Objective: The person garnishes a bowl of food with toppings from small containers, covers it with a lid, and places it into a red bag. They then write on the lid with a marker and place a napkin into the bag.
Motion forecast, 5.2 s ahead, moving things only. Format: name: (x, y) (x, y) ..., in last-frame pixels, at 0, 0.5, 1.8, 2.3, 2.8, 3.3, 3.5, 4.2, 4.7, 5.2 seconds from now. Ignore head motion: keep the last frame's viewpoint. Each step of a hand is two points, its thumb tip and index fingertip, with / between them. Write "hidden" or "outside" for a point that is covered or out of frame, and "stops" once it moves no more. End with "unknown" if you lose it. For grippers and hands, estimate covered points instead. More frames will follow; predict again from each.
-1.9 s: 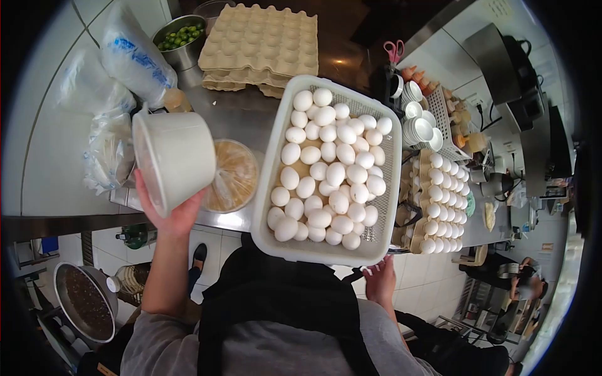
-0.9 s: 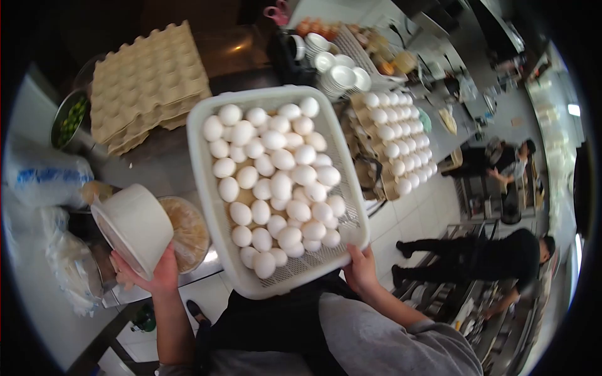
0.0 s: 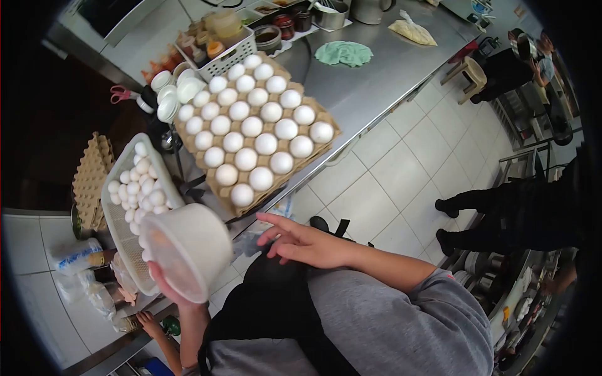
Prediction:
white paper bowl with clear lid: (186, 252) (359, 182) (354, 68) stops
red bag: hidden hidden hidden hidden (256, 205) (297, 185) (308, 181) (325, 171) stops
left hand: (147, 263)/(165, 231) (330, 154)/(340, 161) (383, 187)/(376, 177) (304, 213)/(291, 194) (280, 187)/(271, 183) (297, 190)/(291, 177) (306, 198)/(301, 181) (320, 180)/(325, 171) (319, 174)/(321, 166) (321, 173)/(318, 172)
right hand: (276, 250)/(261, 217) (408, 155)/(377, 147) (350, 151)/(347, 153) (385, 244)/(385, 240) (397, 249)/(397, 245) (385, 267)/(385, 265) (384, 267)/(384, 264) (380, 259)/(380, 257) (383, 257)/(383, 258) (384, 255)/(384, 253)

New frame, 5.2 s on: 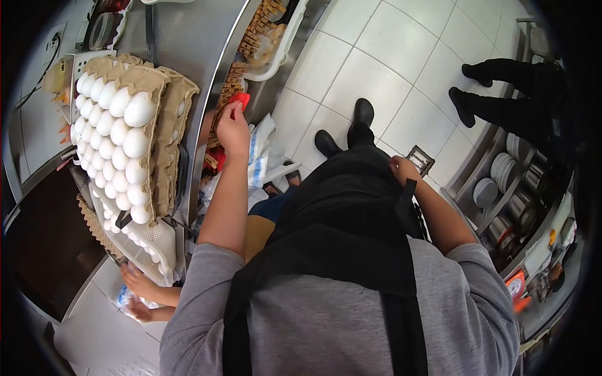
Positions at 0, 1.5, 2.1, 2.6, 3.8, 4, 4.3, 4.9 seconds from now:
red bag: (240, 102) (177, 193) hidden (44, 83) (49, 283) (56, 300) (110, 348) (75, 313)
left hand: (239, 102)/(238, 101) (233, 151)/(195, 131) (43, 91)/(55, 75) (54, 87)/(65, 75) (84, 254)/(69, 259) (146, 287)/(140, 296) (165, 332)/(150, 323) (112, 326)/(101, 321)
right hand: (390, 162)/(390, 158) (212, 267)/(223, 270) outside unknown

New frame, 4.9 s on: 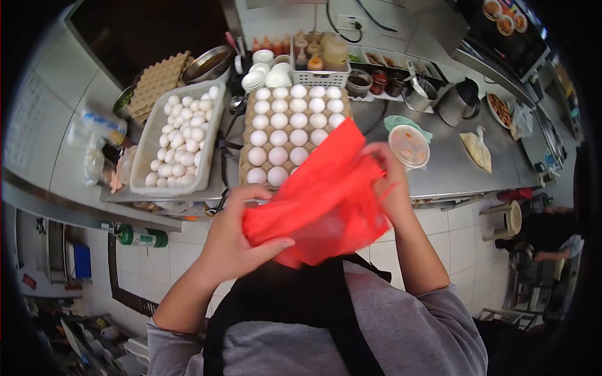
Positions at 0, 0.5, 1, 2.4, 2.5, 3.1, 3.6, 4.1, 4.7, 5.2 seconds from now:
white paper bowl with clear lid: (408, 148) (408, 148) (408, 148) (120, 130) (116, 126) (126, 135) stops
red bag: (320, 202) (341, 228) (315, 167) (106, 236) (104, 235) (77, 188) (94, 188) (108, 191) (104, 192) (89, 169)
food tub tied in clear plastic: (126, 164) (126, 164) (126, 164) (126, 164) (126, 164) (126, 164) (126, 164) (122, 164) (87, 168) (101, 174)
left hand: (276, 221)/(263, 201) (292, 262)/(318, 231) (239, 218)/(252, 178) (95, 271)/(89, 251) (95, 264)/(90, 246) (71, 211)/(69, 197) (83, 190)/(85, 175) (98, 191)/(106, 176) (101, 167)/(108, 163) (79, 165)/(84, 152)
right hand: (358, 172)/(355, 160) (396, 180)/(402, 172) (429, 145)/(431, 142) (121, 108)/(120, 112) (117, 106)/(118, 108) (120, 125)/(122, 120) (106, 197)/(108, 196) (126, 161)/(125, 156) (96, 167)/(92, 161) (110, 179)/(109, 171)

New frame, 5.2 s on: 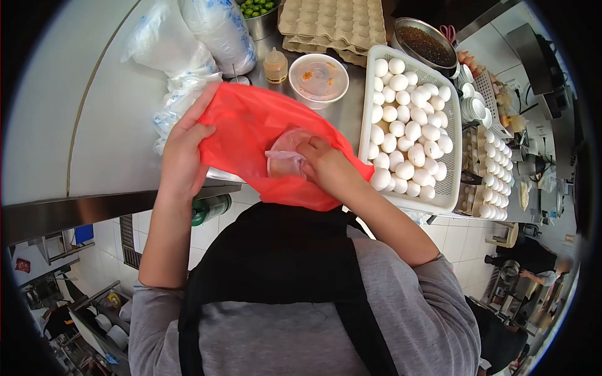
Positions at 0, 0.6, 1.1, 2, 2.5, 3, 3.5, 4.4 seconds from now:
white paper bowl with clear lid: (318, 80) (318, 80) (314, 76) (324, 149) (299, 148) stops
white plastic basket of eggs: (411, 130) (411, 130) (411, 130) (411, 130) (411, 130) (405, 137) (401, 143) (404, 139)
red bag: (263, 141) (267, 141) (277, 144) (297, 152) (297, 149) (313, 147) (286, 122) (291, 129)
left hand: (217, 124)/(224, 86) (213, 134)/(212, 102) (221, 148)/(224, 115) (267, 182)/(274, 130) (251, 136)/(254, 75) (338, 181)/(357, 140) (308, 146)/(313, 111) (315, 147)/(319, 112)
right hand: (304, 165)/(298, 148) (332, 66)/(334, 60) (332, 53)/(337, 58) (343, 172)/(347, 154) (401, 222)/(402, 221) (430, 198)/(437, 202) (431, 208)/(439, 206) (449, 196)/(454, 187)

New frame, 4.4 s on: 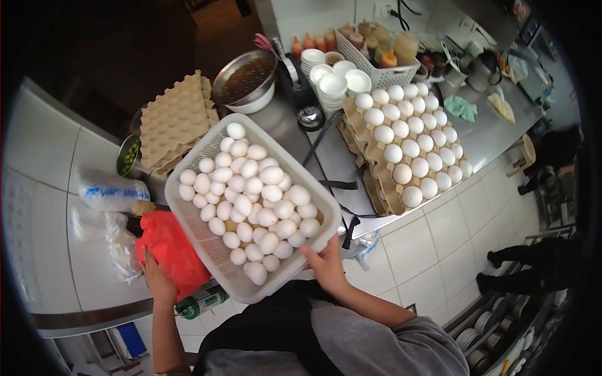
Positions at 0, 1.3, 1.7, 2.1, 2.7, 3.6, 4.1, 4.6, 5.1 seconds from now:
white plastic basket of eggs: (251, 207) (177, 222) stops
red bag: (172, 252) (172, 254) (180, 257) (162, 272) stops
marker with taped label: hidden hidden (279, 36) (119, 241) (119, 265) (126, 260) (129, 258) (130, 262) (130, 256)
black marker cap: hidden hidden hidden (124, 250) (125, 276) (133, 258) (132, 266) stops
left hand: (166, 268)/(153, 248) (132, 247)/(126, 239) (131, 269)/(131, 263) (136, 275)/(121, 263) (129, 278)/(129, 275) (138, 255)/(138, 258) (133, 261)/(137, 263) stops
right hand: (304, 245)/(321, 224) (278, 45)/(286, 47) (269, 26)/(283, 30) (115, 222)/(122, 209) (113, 255)/(112, 251) (120, 251)/(127, 255) (129, 269)/(132, 267) (130, 272)/(135, 271) (130, 266)/(135, 267)

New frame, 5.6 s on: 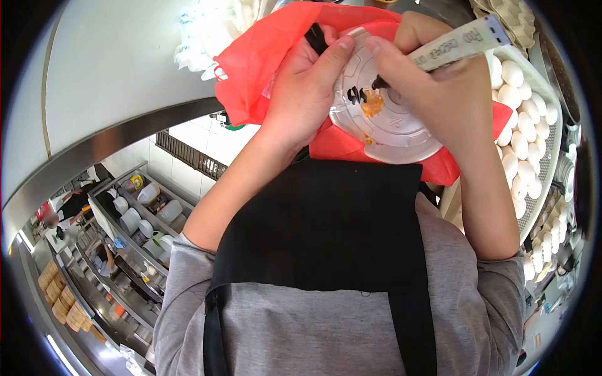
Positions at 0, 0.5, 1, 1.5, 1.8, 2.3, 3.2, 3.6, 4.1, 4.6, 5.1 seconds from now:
white paper bowl with clear lid: (384, 100) (391, 101) (395, 100) (398, 100) (398, 99) (401, 98) (402, 99) (401, 100) (410, 97) stops
marker with taped label: (442, 52) (457, 51) (467, 50) (472, 51) (469, 51) (488, 54) (491, 52) (495, 51) (516, 55) (513, 103) (452, 229)
black marker cap: (316, 39) (318, 38) (319, 38) (321, 37) (322, 37) (321, 36) (321, 37) (320, 37) (336, 48) (388, 80) (427, 205)
left hand: (346, 37)/(349, 43) (349, 35)/(343, 44) (347, 38)/(345, 45) (353, 38)/(343, 46) (353, 38)/(345, 46) (353, 37)/(345, 45) (352, 37)/(344, 45) (351, 38)/(341, 46) (367, 53)/(350, 44) (409, 103)/(404, 66) (414, 207)/(418, 175)
right hand: (370, 47)/(404, 75) (384, 44)/(418, 69) (396, 42)/(431, 73) (410, 42)/(449, 74) (408, 42)/(444, 74) (430, 37)/(463, 75) (443, 34)/(463, 67) (447, 35)/(464, 65) (483, 17)/(487, 43) (483, 150)/(510, 76) (457, 239)/(463, 213)

